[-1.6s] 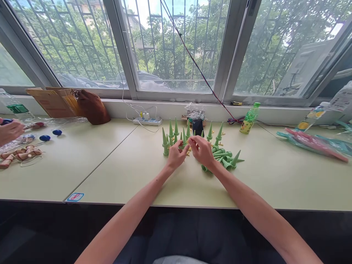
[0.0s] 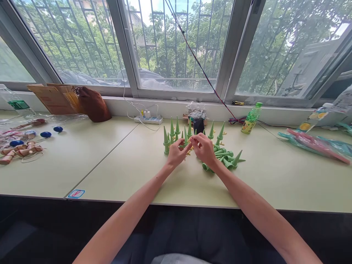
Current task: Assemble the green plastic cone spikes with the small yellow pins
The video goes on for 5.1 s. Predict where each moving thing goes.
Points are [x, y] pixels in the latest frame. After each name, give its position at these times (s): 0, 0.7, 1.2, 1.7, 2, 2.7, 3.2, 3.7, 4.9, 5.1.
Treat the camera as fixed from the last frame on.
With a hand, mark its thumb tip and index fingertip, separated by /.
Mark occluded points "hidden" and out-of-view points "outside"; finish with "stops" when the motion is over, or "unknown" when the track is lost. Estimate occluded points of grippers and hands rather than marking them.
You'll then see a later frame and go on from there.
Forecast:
right hand: [192, 139]/[189, 141] [193, 138]/[191, 143] [192, 140]/[191, 145] [191, 140]/[192, 146] [188, 143]/[189, 141] [189, 142]/[191, 147] [190, 142]/[194, 149] stops

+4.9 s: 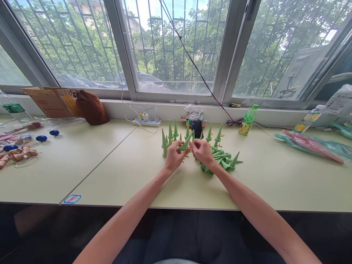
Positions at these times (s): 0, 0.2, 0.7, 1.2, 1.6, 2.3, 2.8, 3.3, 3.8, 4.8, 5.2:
left hand: [191, 148]/[186, 145] [191, 149]/[186, 145] [191, 148]/[185, 145] [191, 148]/[187, 143] [189, 150]/[188, 143] [189, 153]/[188, 144] [189, 153]/[187, 144] [181, 140]/[185, 142] [184, 141]/[183, 150] [188, 145]/[189, 150] [190, 148]/[188, 145]

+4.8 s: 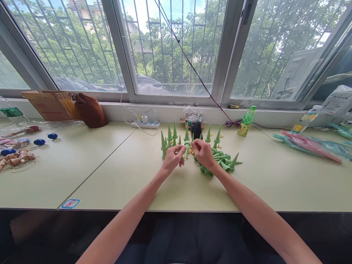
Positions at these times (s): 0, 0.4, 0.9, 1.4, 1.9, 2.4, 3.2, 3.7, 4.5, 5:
left hand: [188, 147]/[188, 152] [189, 150]/[188, 147] [189, 150]/[187, 147] [189, 148]/[188, 146] [180, 141]/[184, 154] [183, 143]/[184, 153] [188, 147]/[188, 149] [189, 149]/[189, 146] [183, 143]/[185, 158] [186, 144]/[188, 159]

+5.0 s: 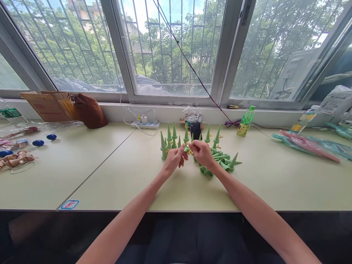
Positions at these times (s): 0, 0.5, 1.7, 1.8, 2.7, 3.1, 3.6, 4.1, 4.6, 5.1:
left hand: [186, 145]/[188, 160] [190, 149]/[187, 159] [192, 153]/[189, 154] [191, 153]/[190, 153] [190, 151]/[188, 155] [185, 145]/[186, 153] [189, 148]/[186, 152] [190, 152]/[189, 149] [188, 148]/[189, 148] [187, 145]/[185, 162]

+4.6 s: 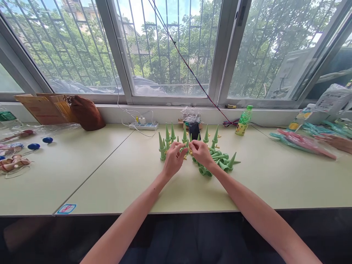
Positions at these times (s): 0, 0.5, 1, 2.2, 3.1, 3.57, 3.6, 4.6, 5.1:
left hand: [187, 149]/[188, 148] [185, 145]/[184, 162] [187, 147]/[188, 161] [191, 154]/[187, 156] [189, 151]/[187, 152] [184, 145]/[184, 154] [183, 144]/[184, 154] [190, 150]/[184, 159] [190, 153]/[186, 154]

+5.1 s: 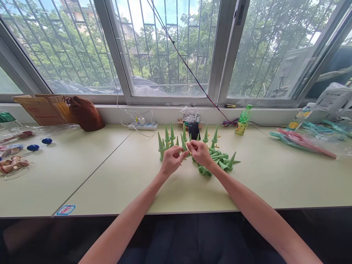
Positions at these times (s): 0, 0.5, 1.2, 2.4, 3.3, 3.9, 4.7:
left hand: [190, 153]/[186, 154] [190, 153]/[188, 152] [186, 148]/[185, 154] [191, 155]/[189, 157] [187, 152]/[188, 150] [185, 145]/[187, 155] [190, 152]/[186, 155]

